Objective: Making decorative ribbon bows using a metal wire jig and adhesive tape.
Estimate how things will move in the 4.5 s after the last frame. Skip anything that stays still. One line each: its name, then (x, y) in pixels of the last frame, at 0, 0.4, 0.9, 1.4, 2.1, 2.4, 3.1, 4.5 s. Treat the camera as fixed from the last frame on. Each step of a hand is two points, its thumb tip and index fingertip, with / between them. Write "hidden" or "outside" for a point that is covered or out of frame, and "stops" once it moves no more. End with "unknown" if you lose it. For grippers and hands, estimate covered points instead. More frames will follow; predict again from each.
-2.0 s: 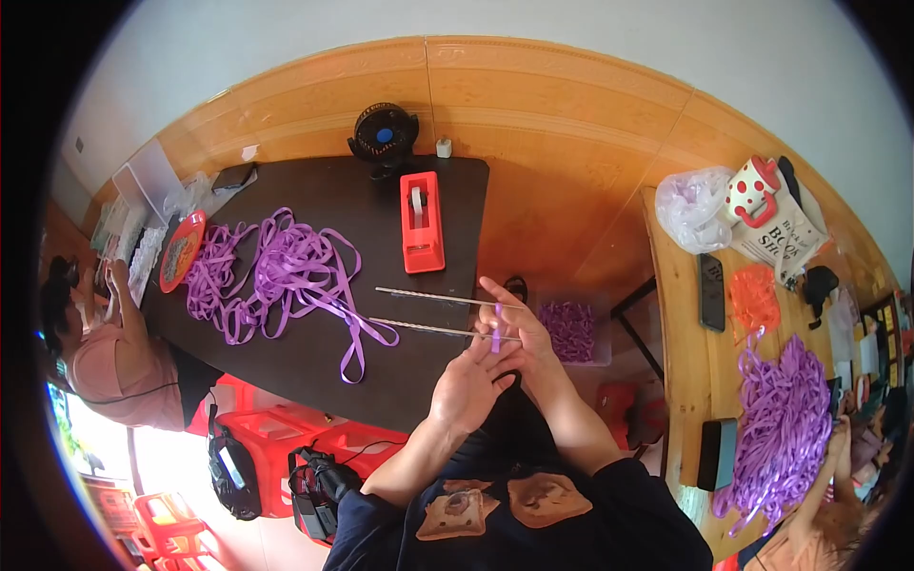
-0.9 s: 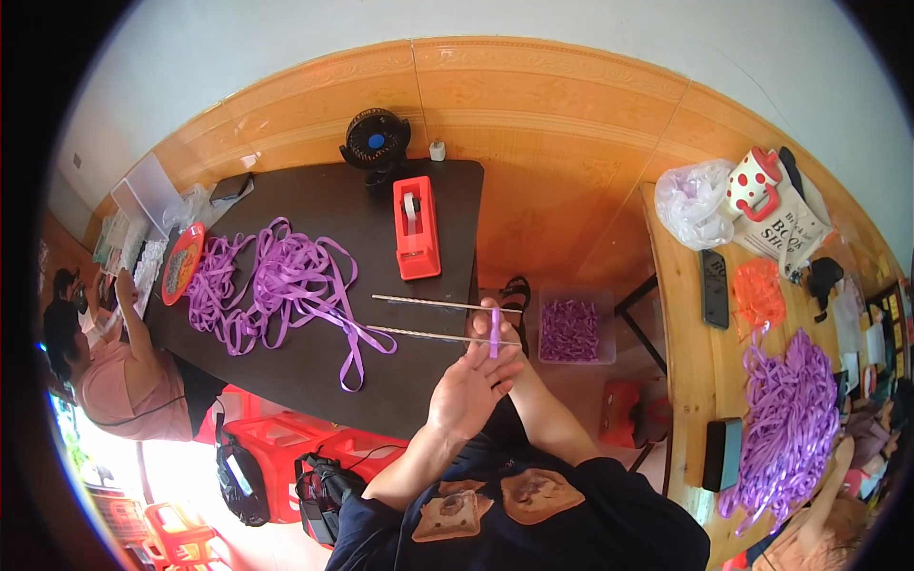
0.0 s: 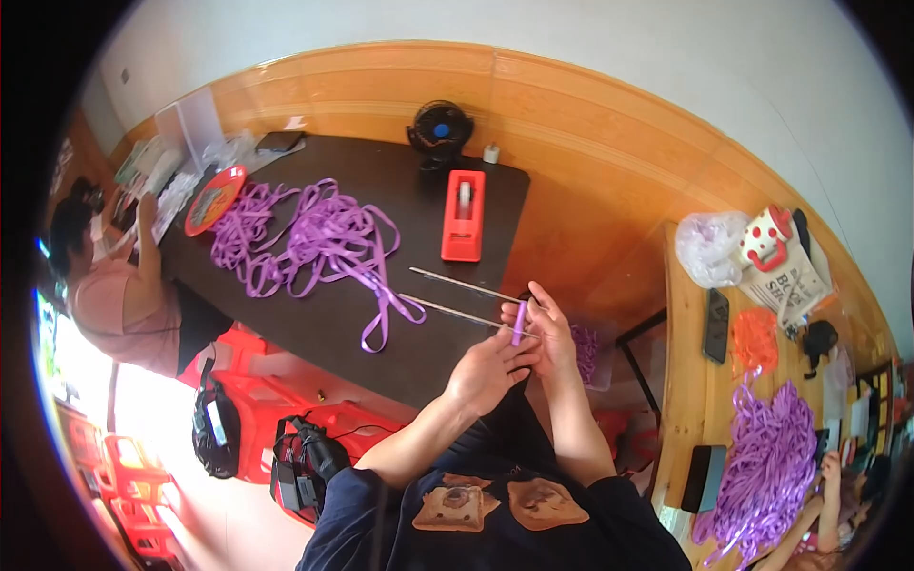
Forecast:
small wound purple ribbon bundle: (520, 323) (529, 328) (590, 325) (555, 354) hidden hidden hidden hidden
purple ribbon loop: (377, 324) (377, 324) (377, 324) (380, 312) (480, 414) (399, 405) (449, 498) (555, 408)
left hand: (501, 331)/(526, 333) (472, 392)/(483, 380) (357, 308)/(364, 288) (371, 306)/(373, 297) (431, 377)/(441, 373) (420, 242)/(433, 245) (471, 396)/(478, 390) (550, 404)/(553, 382)
right hand: (532, 302)/(529, 287) (544, 315)/(539, 291) (605, 306)/(600, 289) (550, 344)/(551, 332) (575, 413)/(574, 396) (400, 535)/(386, 519) outside (568, 417)/(574, 395)

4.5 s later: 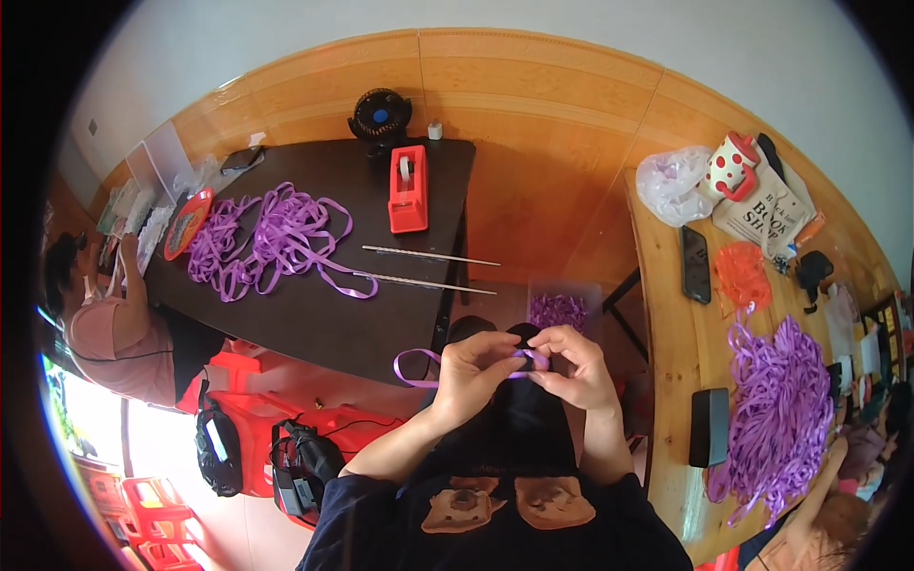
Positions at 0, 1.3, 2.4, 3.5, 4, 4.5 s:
purple ribbon loop: (520, 363) (487, 282) (470, 331) (474, 335) (474, 337) (471, 345)
left hand: (516, 360)/(515, 336) (487, 302)/(491, 296) (452, 403)/(461, 400) (446, 408)/(452, 401) (461, 426)/(458, 422) (466, 380)/(465, 375)
right hand: (538, 372)/(537, 345) (490, 260)/(483, 249) (467, 386)/(461, 391) (454, 428)/(455, 432) (454, 430)/(456, 433) (455, 439)/(450, 437)

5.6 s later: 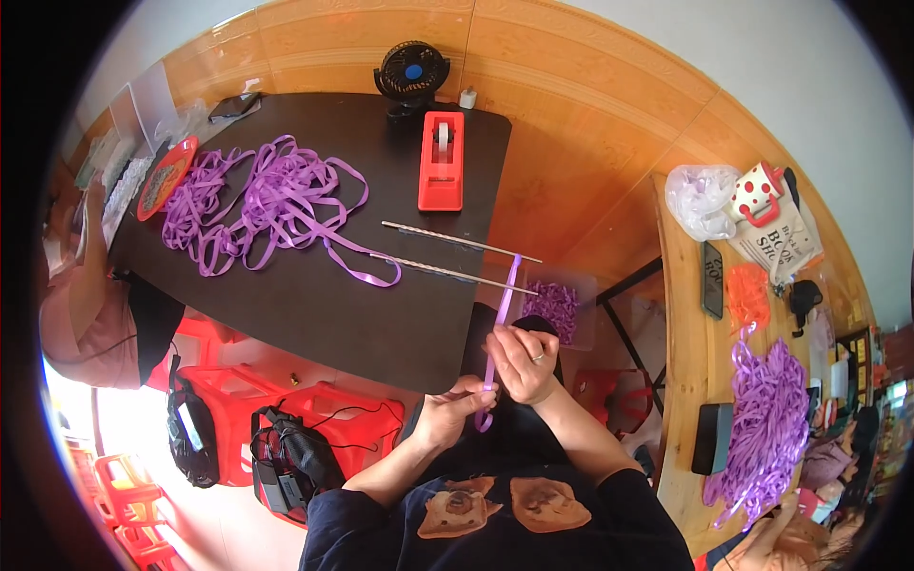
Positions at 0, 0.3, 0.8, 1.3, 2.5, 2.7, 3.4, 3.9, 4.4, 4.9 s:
purple ribbon loop: (501, 317) (502, 320) (519, 328) (526, 235) (499, 300) (502, 303) (500, 305) (498, 314) (504, 305) (506, 307)
left hand: (486, 397)/(489, 390) (485, 401)/(490, 395) (493, 354)/(508, 351) (507, 296)/(515, 287) (501, 311)/(510, 307) (502, 322)/(510, 317) (501, 329)/(511, 324) (488, 361)/(491, 358) (490, 366)/(495, 367) (480, 382)/(486, 368)
right hand: (494, 352)/(495, 339) (492, 362)/(492, 346) (545, 298)/(532, 283) (531, 203)/(521, 212) (507, 352)/(501, 357) (514, 365)/(511, 358) (494, 373)/(492, 375) (485, 384)/(487, 389) (505, 346)/(502, 330) (498, 342)/(499, 329)

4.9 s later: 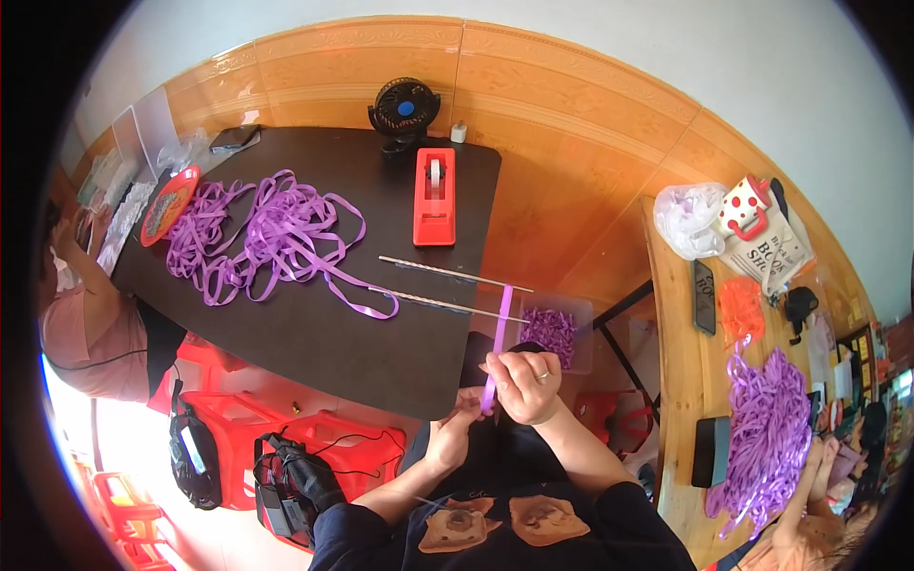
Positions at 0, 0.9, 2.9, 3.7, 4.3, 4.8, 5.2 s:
purple ribbon loop: (500, 335) (507, 301) (505, 306) (508, 305) (510, 304) (504, 306) (503, 307)
left hand: (477, 408)/(483, 394) (505, 315)/(490, 287) (471, 305)/(507, 315) (479, 300)/(523, 309) (479, 301)/(520, 317) (472, 303)/(513, 317) (471, 306)/(510, 319)
right hand: (492, 369)/(493, 357) (504, 280)/(501, 284) (531, 287)/(521, 286) (432, 206)/(429, 215) (487, 240)/(489, 241) (513, 300)/(516, 312) (507, 298)/(522, 312)

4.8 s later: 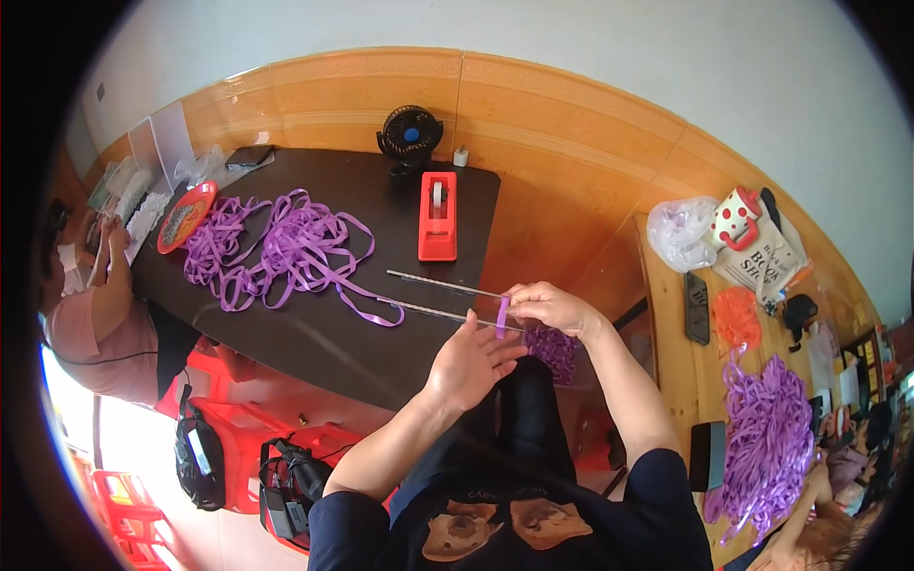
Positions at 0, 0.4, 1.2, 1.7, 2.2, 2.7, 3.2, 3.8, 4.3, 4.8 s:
right hand: (509, 312)/(512, 323) (504, 310)/(519, 323) (496, 312)/(519, 321) (495, 310)/(520, 317) (523, 317)/(515, 320) (506, 320)/(485, 311) (504, 323)/(486, 320) (487, 319)/(475, 321) (486, 317)/(473, 310) (503, 311)/(509, 281)

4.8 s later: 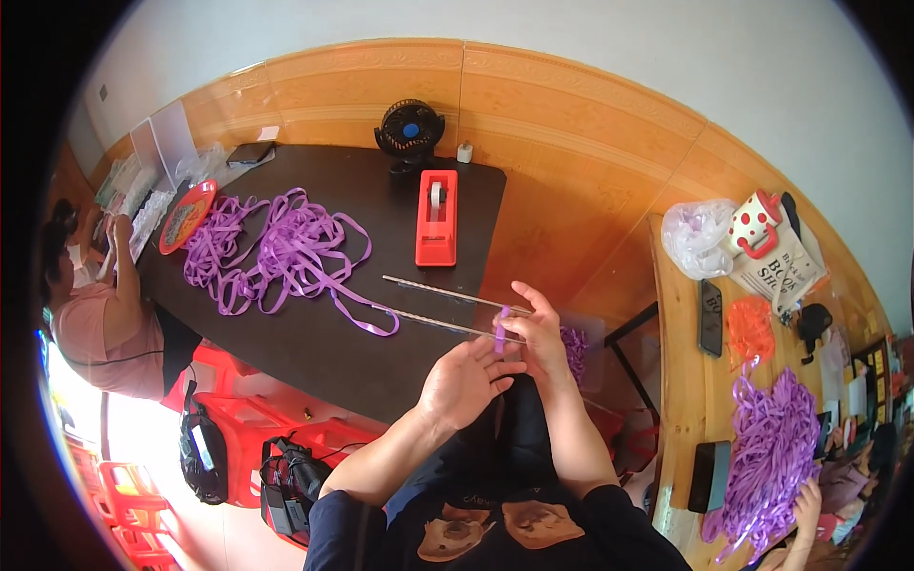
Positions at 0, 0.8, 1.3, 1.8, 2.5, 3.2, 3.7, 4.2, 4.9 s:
left hand: (475, 340)/(507, 342) (479, 337)/(504, 340) (483, 338)/(505, 341) (478, 344)/(509, 342) (471, 344)/(505, 342) (474, 345)/(505, 345) (480, 340)/(509, 340) (508, 348)/(491, 320) (495, 342)/(493, 330)
right hand: (506, 319)/(514, 286) (509, 317)/(495, 308) (491, 313)/(493, 317) (503, 318)/(502, 319) (511, 337)/(510, 323) (485, 318)/(475, 300) (517, 303)/(509, 293) (514, 304)/(514, 288) (507, 305)/(506, 289)

